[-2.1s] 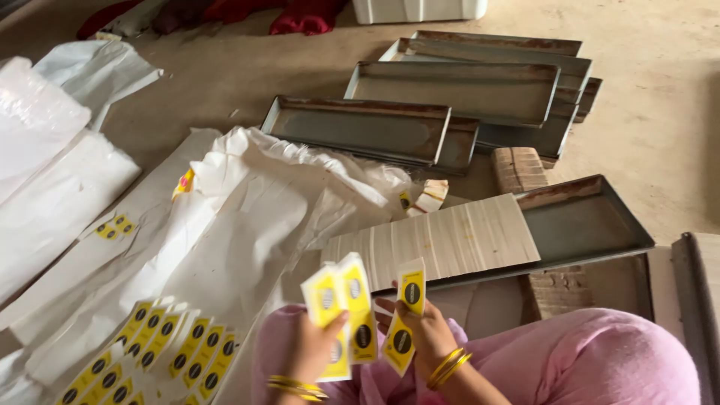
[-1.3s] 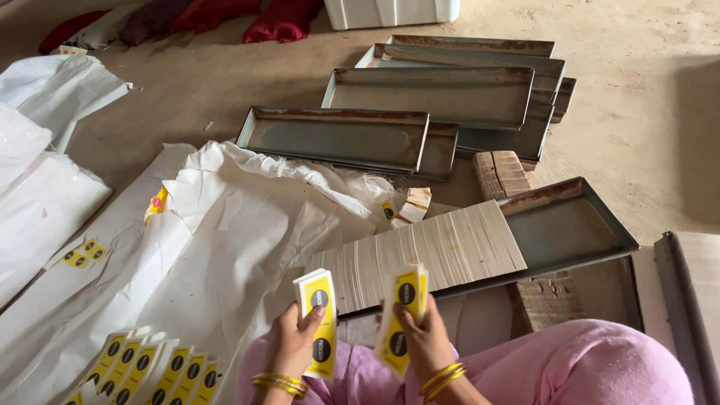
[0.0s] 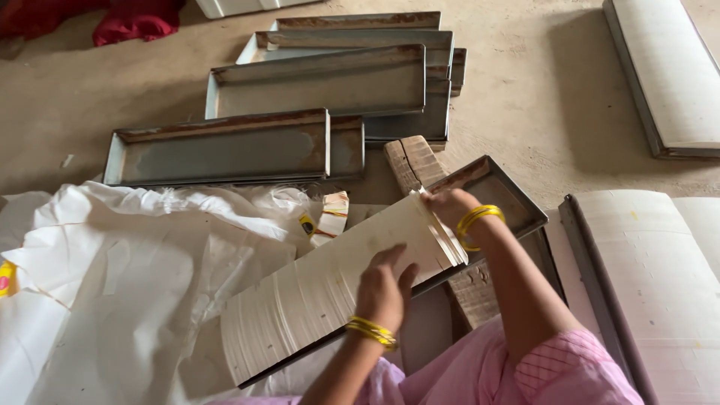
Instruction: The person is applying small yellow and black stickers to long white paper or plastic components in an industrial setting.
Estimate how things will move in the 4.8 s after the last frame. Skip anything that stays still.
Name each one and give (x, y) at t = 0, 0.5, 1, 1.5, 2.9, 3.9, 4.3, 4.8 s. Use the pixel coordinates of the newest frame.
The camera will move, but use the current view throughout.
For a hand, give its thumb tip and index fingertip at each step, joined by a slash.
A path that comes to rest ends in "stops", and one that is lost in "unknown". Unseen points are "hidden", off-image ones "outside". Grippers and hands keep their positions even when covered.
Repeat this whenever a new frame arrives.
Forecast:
left hand: (417, 268)/(403, 246) (461, 256)/(429, 211) (456, 249)/(417, 201) (462, 256)/(433, 205) outside outside outside outside
right hand: (421, 199)/(436, 210) (434, 193)/(437, 205) (443, 199)/(436, 202) (443, 197)/(433, 199) (335, 246)/(329, 229) outside outside outside

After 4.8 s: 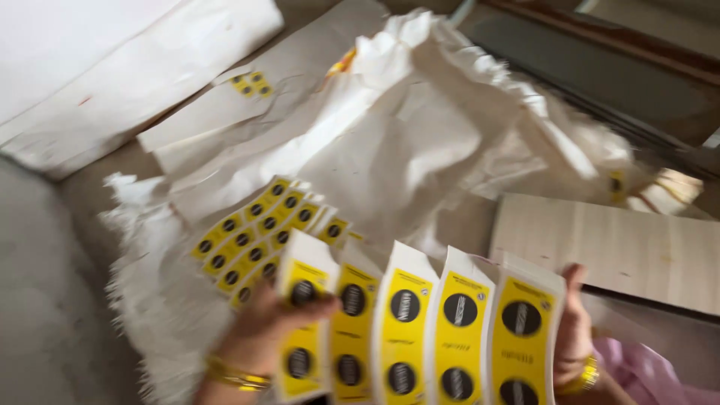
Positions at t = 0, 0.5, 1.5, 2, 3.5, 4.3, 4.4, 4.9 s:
larger bundle of yellow printed paper blanks: (411, 332) (491, 378) (511, 378) (532, 388) outside (615, 393) (588, 385) (629, 397)
small stack of yellow printed paper blanks: hidden hidden (341, 269) (372, 276) stops
left hand: (330, 306)/(325, 284) (405, 325)/(411, 323) (342, 258)/(333, 254) (477, 365)/(470, 357) (458, 364)/(450, 345) (560, 335)/(540, 309) (543, 341)/(542, 337) (578, 358)/(562, 344)
right hand: (509, 300)/(448, 293) (526, 366)/(518, 355) (543, 374)/(528, 362) (552, 376)/(536, 359) (596, 392)/(571, 363) (596, 362)/(570, 351) (577, 359)/(565, 347) (614, 369)/(600, 359)

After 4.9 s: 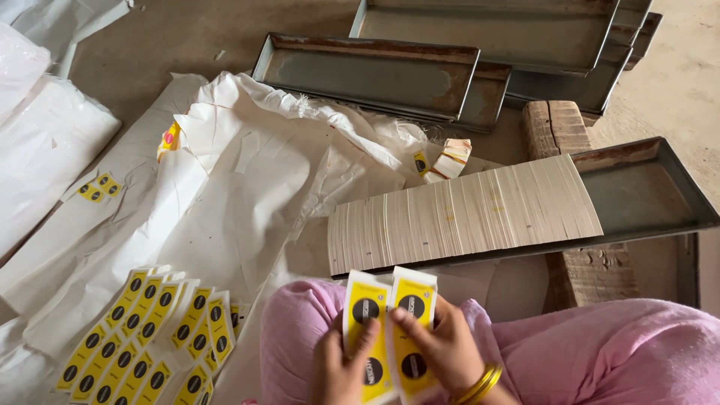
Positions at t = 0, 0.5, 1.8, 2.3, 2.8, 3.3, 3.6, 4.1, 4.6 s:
larger bundle of yellow printed paper blanks: (389, 335) (400, 312) (426, 316) (416, 334) (399, 331) (387, 334) (360, 332) (638, 172) (600, 176)
small stack of yellow printed paper blanks: (219, 328) (219, 328) (219, 328) (219, 331) (301, 309) (377, 335) hidden hidden hidden
left hand: (367, 320)/(370, 312) (391, 317)/(377, 297) (427, 328)/(402, 285) (241, 334)/(199, 347) (293, 330)/(290, 314) (384, 367)/(351, 307) (358, 363)/(334, 298) (557, 208)/(609, 121) (513, 233)/(519, 193)
right hand: (397, 315)/(395, 311) (396, 307)/(403, 301) (445, 293)/(419, 301) (429, 299)/(409, 310) (421, 302)/(414, 299) (392, 323)/(373, 321) (397, 349)/(435, 262) (611, 201)/(657, 177) (602, 199)/(627, 186)

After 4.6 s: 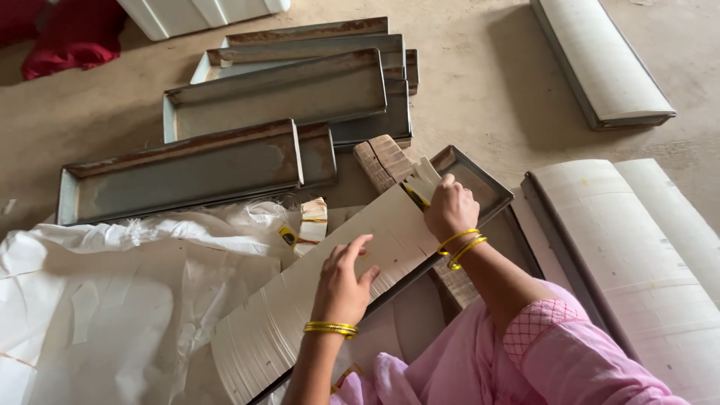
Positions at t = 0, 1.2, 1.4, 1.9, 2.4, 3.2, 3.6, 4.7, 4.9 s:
larger bundle of yellow printed paper blanks: (425, 191) (435, 193) (438, 195) (442, 194) (440, 189) (440, 191) (440, 191) hidden hidden
left hand: (376, 270)/(366, 235) (467, 241)/(434, 196) (461, 236)/(432, 194) (458, 226)/(420, 183) (470, 224)/(426, 182) (467, 226)/(430, 178) (479, 234)/(444, 181) (458, 228)/(446, 178) (448, 233)/(451, 185)
right hand: (438, 206)/(448, 189) (431, 182)/(432, 175) (430, 188)/(429, 176) (435, 187)/(430, 174) (433, 187)/(430, 174) (442, 181)/(429, 177) (442, 174)/(434, 173) (438, 177)/(431, 181) (438, 180)/(430, 183)

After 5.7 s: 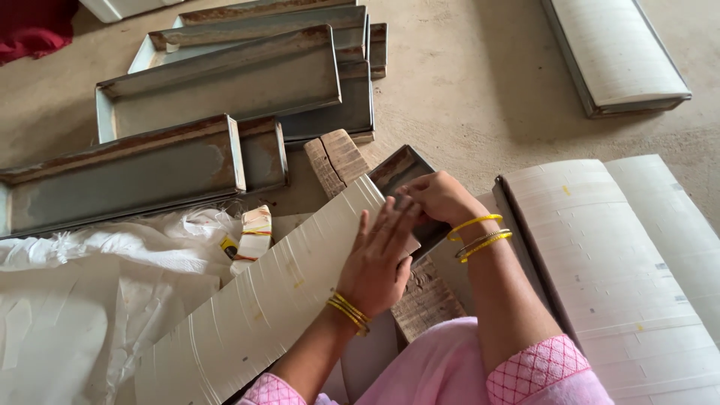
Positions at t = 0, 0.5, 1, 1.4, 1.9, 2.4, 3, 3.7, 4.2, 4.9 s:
left hand: (410, 258)/(411, 204) (413, 265)/(374, 193) (394, 255)/(344, 206) (397, 276)/(387, 231) (390, 251)/(348, 207) (375, 221)/(327, 180) (383, 280)/(361, 221) (321, 298)/(280, 263) outside outside
right hand: (407, 192)/(400, 192) (396, 201)/(393, 199) (383, 230)/(375, 200) (389, 213)/(373, 196) (385, 215)/(371, 189) (386, 216)/(373, 194) (376, 209)/(364, 191) (384, 193)/(371, 186) unknown

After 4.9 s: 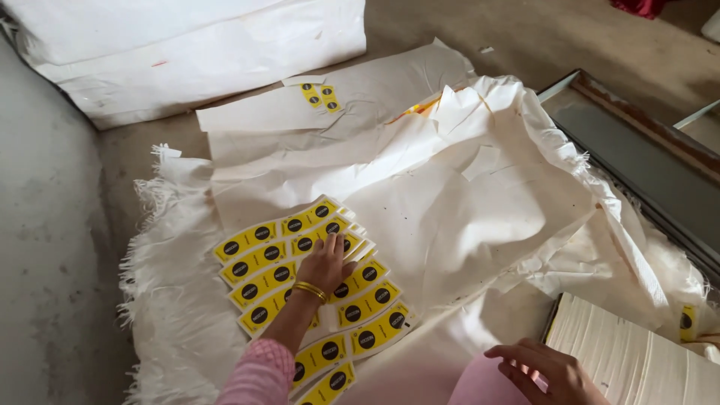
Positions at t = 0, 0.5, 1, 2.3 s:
left hand: (357, 265)/(340, 233) (354, 268)/(344, 235) (362, 272)/(345, 234) (303, 253)/(286, 230)
right hand: (504, 365)/(493, 345) (394, 296)/(391, 285) (380, 281)/(373, 256) (326, 200)/(347, 209)

